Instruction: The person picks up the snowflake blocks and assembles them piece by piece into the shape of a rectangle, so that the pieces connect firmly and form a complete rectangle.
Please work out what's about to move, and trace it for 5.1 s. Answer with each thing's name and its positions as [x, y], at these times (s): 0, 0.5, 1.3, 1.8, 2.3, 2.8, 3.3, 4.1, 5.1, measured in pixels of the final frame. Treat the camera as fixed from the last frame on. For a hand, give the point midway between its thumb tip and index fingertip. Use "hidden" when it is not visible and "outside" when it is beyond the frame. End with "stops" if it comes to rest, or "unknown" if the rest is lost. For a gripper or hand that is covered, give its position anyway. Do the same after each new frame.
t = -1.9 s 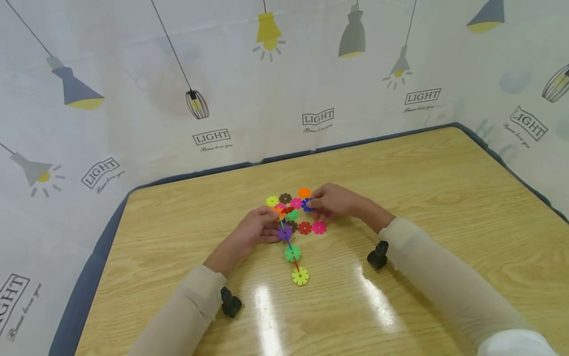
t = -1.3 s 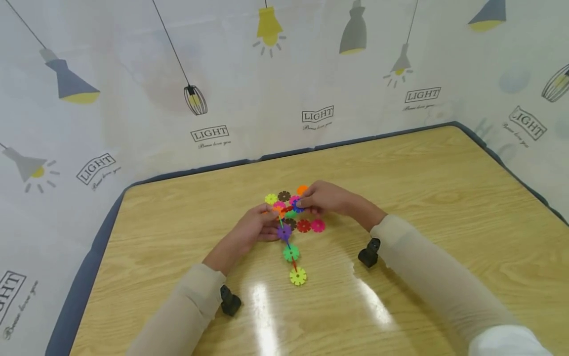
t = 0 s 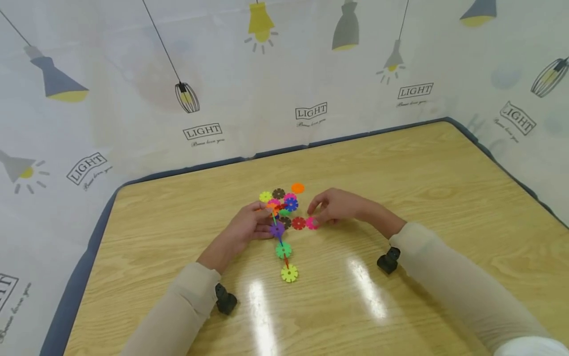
pink snowflake block: [312, 222] [313, 222] [306, 199] [301, 202] [299, 201] [300, 202] [300, 203] [295, 203] [293, 201]
orange snowflake block: [298, 188] [298, 188] [298, 188] [298, 188] [298, 188] [298, 188] [297, 188] [309, 191] [305, 198]
right hand: [311, 217] [312, 219] [305, 205] [301, 207] [298, 205] [303, 198] [296, 188] [308, 194] [307, 200]

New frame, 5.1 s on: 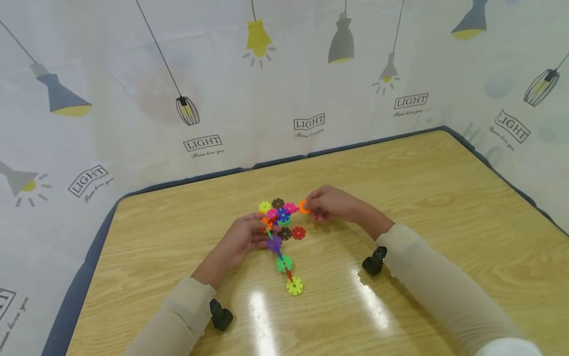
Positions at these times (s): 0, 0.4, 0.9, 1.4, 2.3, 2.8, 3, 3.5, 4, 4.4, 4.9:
multicolored snowflake block chain: [275, 243] [275, 243] [275, 243] [277, 245] [276, 257] stops
blue snowflake block: [283, 215] [283, 215] [284, 215] [283, 216] [279, 226] stops
orange snowflake block: [304, 207] [305, 207] [305, 206] [301, 207] [292, 208] stops
left hand: [270, 220] [270, 220] [271, 219] [274, 217] [287, 215] stops
right hand: [306, 209] [306, 209] [305, 208] [303, 208] [294, 207] stops

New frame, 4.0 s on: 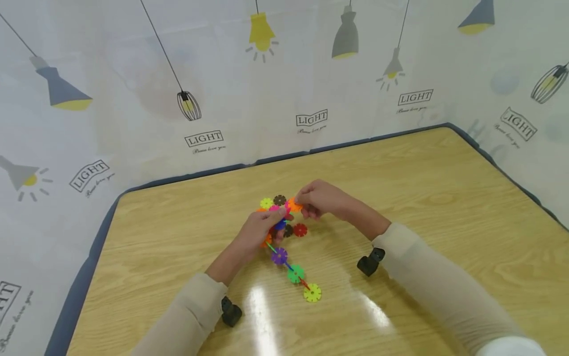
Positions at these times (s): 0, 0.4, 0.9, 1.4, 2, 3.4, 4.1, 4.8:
multicolored snowflake block chain: [280, 256] [279, 256] [277, 257] [277, 259] [272, 257] [288, 237] [295, 241] [302, 249]
blue snowflake block: [281, 224] [280, 225] [280, 226] [280, 228] [273, 224] [261, 224] [269, 227] [274, 232]
orange snowflake block: [295, 206] [294, 205] [294, 206] [295, 208] [286, 206] [255, 203] [264, 206] [272, 211]
red snowflake block: [300, 229] [300, 229] [300, 229] [300, 229] [300, 229] [303, 205] [286, 202] [280, 207]
left hand: [289, 213] [288, 213] [289, 214] [290, 217] [282, 216] [261, 207] [268, 207] [273, 209]
right hand: [297, 204] [296, 204] [295, 204] [296, 206] [297, 209] [303, 208] [287, 208] [280, 211]

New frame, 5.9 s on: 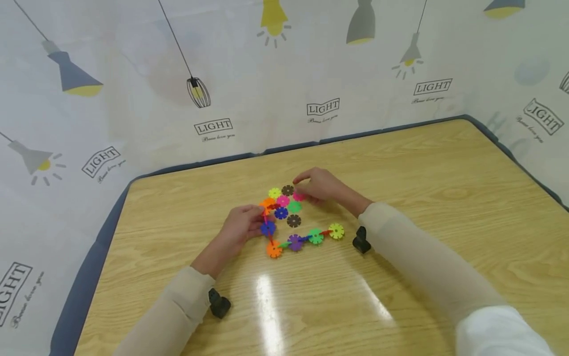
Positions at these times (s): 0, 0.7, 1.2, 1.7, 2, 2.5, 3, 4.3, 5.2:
brown snowflake block: [288, 190] [290, 191] [298, 186] [293, 202] [287, 201] [281, 202] [281, 203] [284, 205] [286, 205]
right hand: [294, 187] [292, 191] [300, 189] [292, 204] [288, 204] [282, 203] [284, 203] [307, 201] [300, 205]

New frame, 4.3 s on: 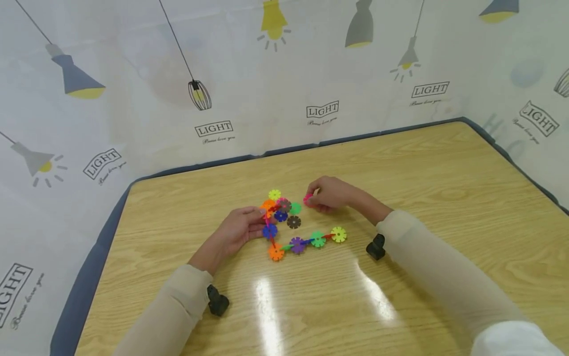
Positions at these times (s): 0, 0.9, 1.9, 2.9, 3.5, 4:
orange snowflake block: [268, 212] [269, 211] [268, 211] [260, 214] [260, 215] [258, 219]
pink snowflake block: [309, 200] [297, 202] [296, 204] [289, 208] stops
right hand: [307, 202] [300, 206] [297, 205] [305, 209] [301, 209] [299, 211]

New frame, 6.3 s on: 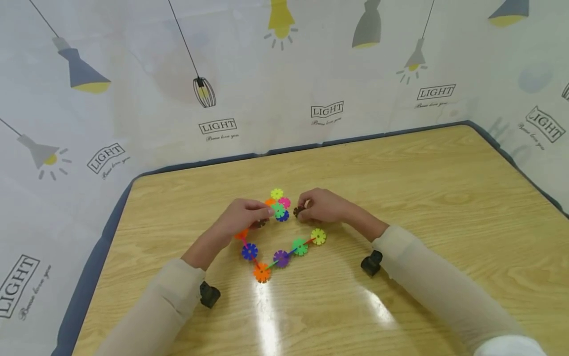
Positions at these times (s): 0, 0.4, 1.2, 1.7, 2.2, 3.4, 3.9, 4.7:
multicolored snowflake block chain: [281, 259] [281, 259] [290, 263] [290, 262] [288, 264] [296, 258] [299, 257] [307, 254]
blue snowflake block: [250, 251] [250, 252] [258, 256] [258, 258] [255, 266] [264, 270] [268, 268] [278, 271]
pink snowflake block: [245, 242] [247, 243] [253, 247] [251, 249] [247, 258] [255, 266] [258, 265] [267, 269]
orange snowflake block: [242, 234] [243, 235] [248, 239] [246, 240] [240, 249] [245, 260] [248, 259] [256, 264]
brown snowflake block: [260, 222] [261, 223] hidden hidden [255, 232] [256, 239] [257, 237] [264, 240]
green snowflake block: [278, 210] [281, 211] [284, 213] [281, 214] [271, 217] stops
brown snowflake block: [299, 212] [295, 206] [293, 206] [290, 208] [279, 209] [271, 209] stops
left hand: [275, 210] [275, 212] [281, 215] [278, 214] [268, 217] [265, 219] [265, 216] [269, 217]
right hand: [299, 213] [297, 207] [294, 209] [294, 203] [291, 199] [289, 198] [286, 193] [277, 195]

